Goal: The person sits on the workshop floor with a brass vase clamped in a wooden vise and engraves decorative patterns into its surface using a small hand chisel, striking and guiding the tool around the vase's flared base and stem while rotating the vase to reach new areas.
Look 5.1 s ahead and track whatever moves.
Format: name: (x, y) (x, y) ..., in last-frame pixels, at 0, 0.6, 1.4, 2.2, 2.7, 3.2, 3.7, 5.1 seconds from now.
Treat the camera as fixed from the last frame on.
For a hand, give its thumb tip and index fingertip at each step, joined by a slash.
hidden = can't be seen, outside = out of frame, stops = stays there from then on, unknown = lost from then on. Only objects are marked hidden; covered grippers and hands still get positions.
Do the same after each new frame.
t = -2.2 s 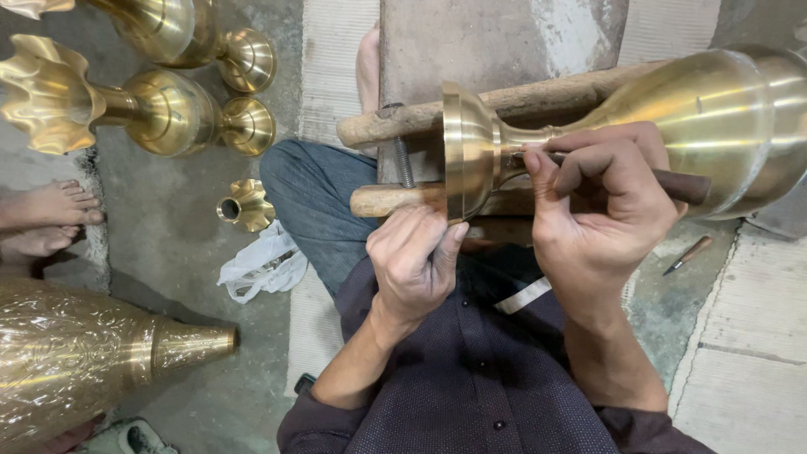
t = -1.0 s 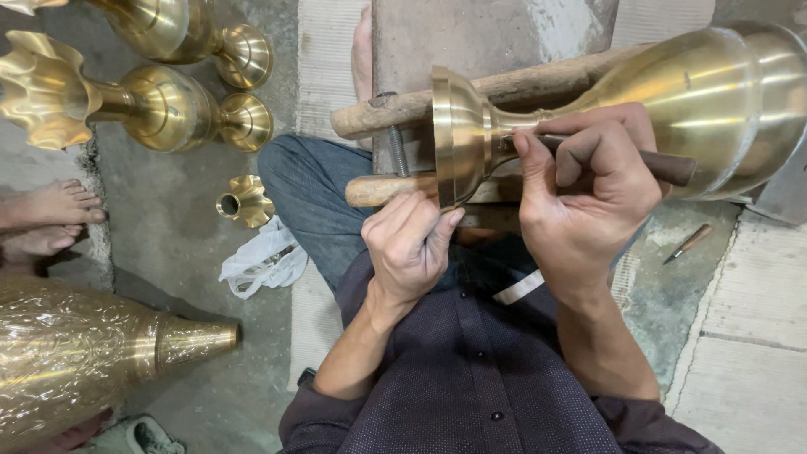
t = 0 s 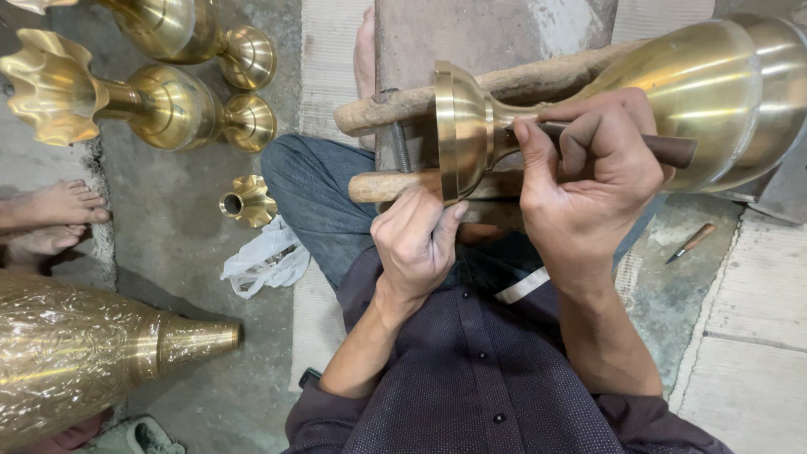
left hand: (468, 196)/(445, 211) (464, 190)/(440, 204) (464, 167)/(442, 201) (465, 182)/(441, 209) (467, 189)/(440, 213) (471, 192)/(442, 207) (468, 175)/(443, 207) (474, 192)/(441, 212)
right hand: (518, 119)/(568, 166) (521, 123)/(562, 165) (519, 124)/(568, 177) (520, 122)/(563, 167) (518, 126)/(565, 178) (520, 119)/(561, 161) (518, 128)/(566, 180) (517, 122)/(566, 184)

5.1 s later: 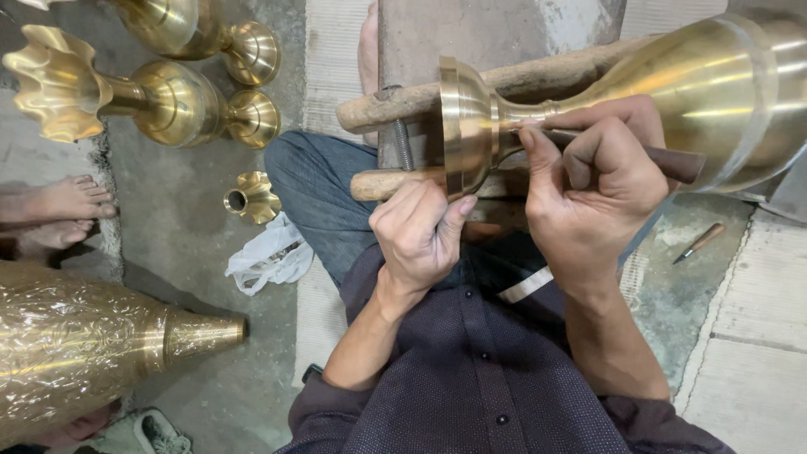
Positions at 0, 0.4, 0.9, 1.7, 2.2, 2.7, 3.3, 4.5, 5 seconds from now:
dark metal hand chisel: (613, 150) (615, 148) (612, 144) (614, 148) (614, 153) (613, 152) (616, 153) (616, 157) (685, 155)
left hand: (477, 190)/(444, 210) (477, 172)/(446, 204) (478, 191)/(450, 190) (471, 180)/(451, 187) (473, 185)/(444, 210) (476, 191)/(446, 204) (471, 183)/(442, 199) (468, 154)/(439, 198) (471, 174)/(436, 199)
right hand: (522, 120)/(571, 183) (522, 125)/(575, 180) (525, 121)/(569, 175) (523, 130)/(575, 179) (523, 132)/(579, 189) (523, 129)/(575, 183) (523, 129)/(575, 185) (523, 136)/(576, 199) (590, 131)/(623, 165)

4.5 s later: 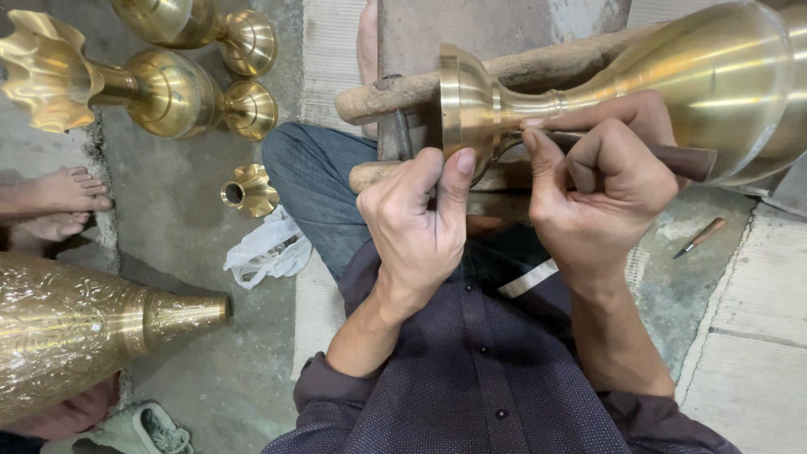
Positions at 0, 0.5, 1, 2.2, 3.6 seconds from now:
large smooth brass vase with flared base: (648, 77) (660, 79) (657, 62) (653, 67) (647, 73)
dark metal hand chisel: (620, 150) (692, 148) (659, 126) (664, 133) (657, 140)
left hand: (470, 147)/(439, 191) (472, 167)/(436, 193) (479, 179)/(459, 188) (484, 180)/(461, 201) (484, 188)/(457, 201)
right hand: (526, 128)/(579, 193) (594, 123)/(628, 157) (571, 108)/(578, 116) (561, 114)/(598, 150) (563, 132)/(598, 171)

